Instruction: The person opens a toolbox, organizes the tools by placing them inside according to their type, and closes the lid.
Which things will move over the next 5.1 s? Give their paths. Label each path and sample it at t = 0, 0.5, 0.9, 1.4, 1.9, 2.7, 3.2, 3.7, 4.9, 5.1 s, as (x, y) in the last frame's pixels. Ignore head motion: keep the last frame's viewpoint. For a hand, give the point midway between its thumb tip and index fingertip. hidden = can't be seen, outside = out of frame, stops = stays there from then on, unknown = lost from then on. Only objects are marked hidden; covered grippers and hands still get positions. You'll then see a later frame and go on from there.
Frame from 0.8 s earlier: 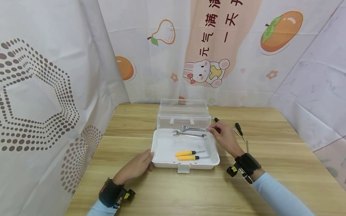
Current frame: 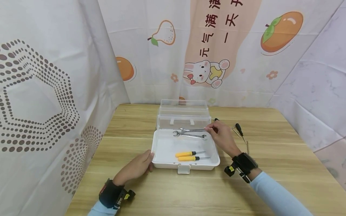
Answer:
long metal hex key: (248, 147) (248, 147) (248, 147) (248, 147) (247, 147) (246, 145) (248, 142) (247, 136) (242, 131) (240, 130)
right hand: (210, 130) (206, 131) (204, 132) (213, 129) (251, 151) (255, 149) (257, 146) (256, 140) (251, 135) (250, 134)

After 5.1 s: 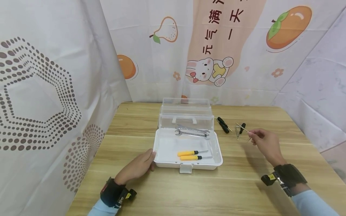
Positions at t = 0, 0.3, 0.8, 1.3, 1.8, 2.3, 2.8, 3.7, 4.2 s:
long metal hex key: (244, 129) (243, 128) (240, 126) (237, 124) (234, 124) (231, 123) (228, 121) (225, 119) (221, 116)
right hand: (254, 134) (253, 132) (249, 130) (246, 128) (242, 127) (238, 126) (236, 124) (233, 122) (230, 119)

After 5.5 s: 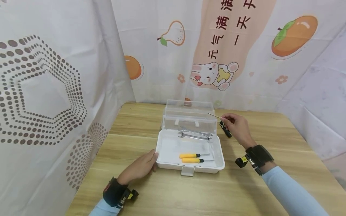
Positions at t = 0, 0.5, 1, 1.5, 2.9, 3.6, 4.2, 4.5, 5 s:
long metal hex key: (217, 117) (212, 116) (208, 113) (204, 114) (201, 115) stops
short silver hex key: hidden hidden hidden hidden (237, 137) (243, 135) (240, 135) (242, 131) (246, 132)
right hand: (226, 119) (220, 117) (217, 115) (213, 113) (241, 141) (246, 141) (248, 139) (251, 133) (255, 135)

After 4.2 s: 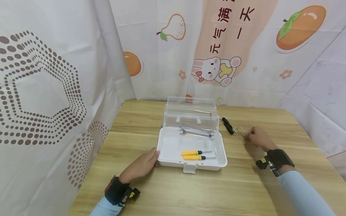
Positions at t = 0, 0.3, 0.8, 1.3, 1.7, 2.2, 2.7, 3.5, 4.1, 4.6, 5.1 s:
short silver hex key: (243, 131) (245, 127) (249, 128) (252, 127) (248, 127) (246, 128) (245, 128) (242, 125) (239, 123) (234, 119) (230, 117)
right hand: (251, 136) (254, 130) (258, 132) (258, 133) (255, 133) (255, 134) (254, 134) (251, 129) (246, 126) (242, 123) (239, 121)

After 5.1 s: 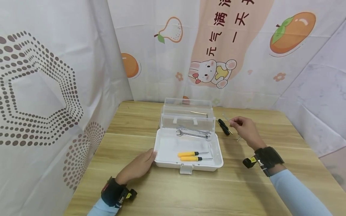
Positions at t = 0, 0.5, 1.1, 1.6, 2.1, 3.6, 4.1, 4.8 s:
short silver hex key: (226, 118) (222, 117) (219, 116) (215, 114) (212, 113) (204, 109) (201, 111) (199, 116)
right hand: (235, 122) (232, 122) (228, 120) (226, 118) (222, 116) (213, 113) (211, 115) (208, 116)

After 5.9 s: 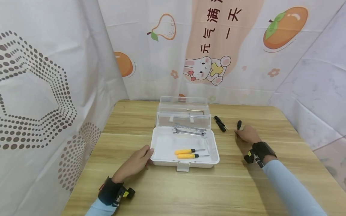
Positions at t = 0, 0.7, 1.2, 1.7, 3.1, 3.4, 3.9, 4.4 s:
small black-handled screwdriver: (238, 127) (239, 129) (241, 127) (240, 125) (233, 119) (230, 117) (225, 115) (222, 113)
right hand: (243, 136) (251, 140) (251, 137) (249, 134) (242, 126) (240, 124) (236, 123) (234, 121)

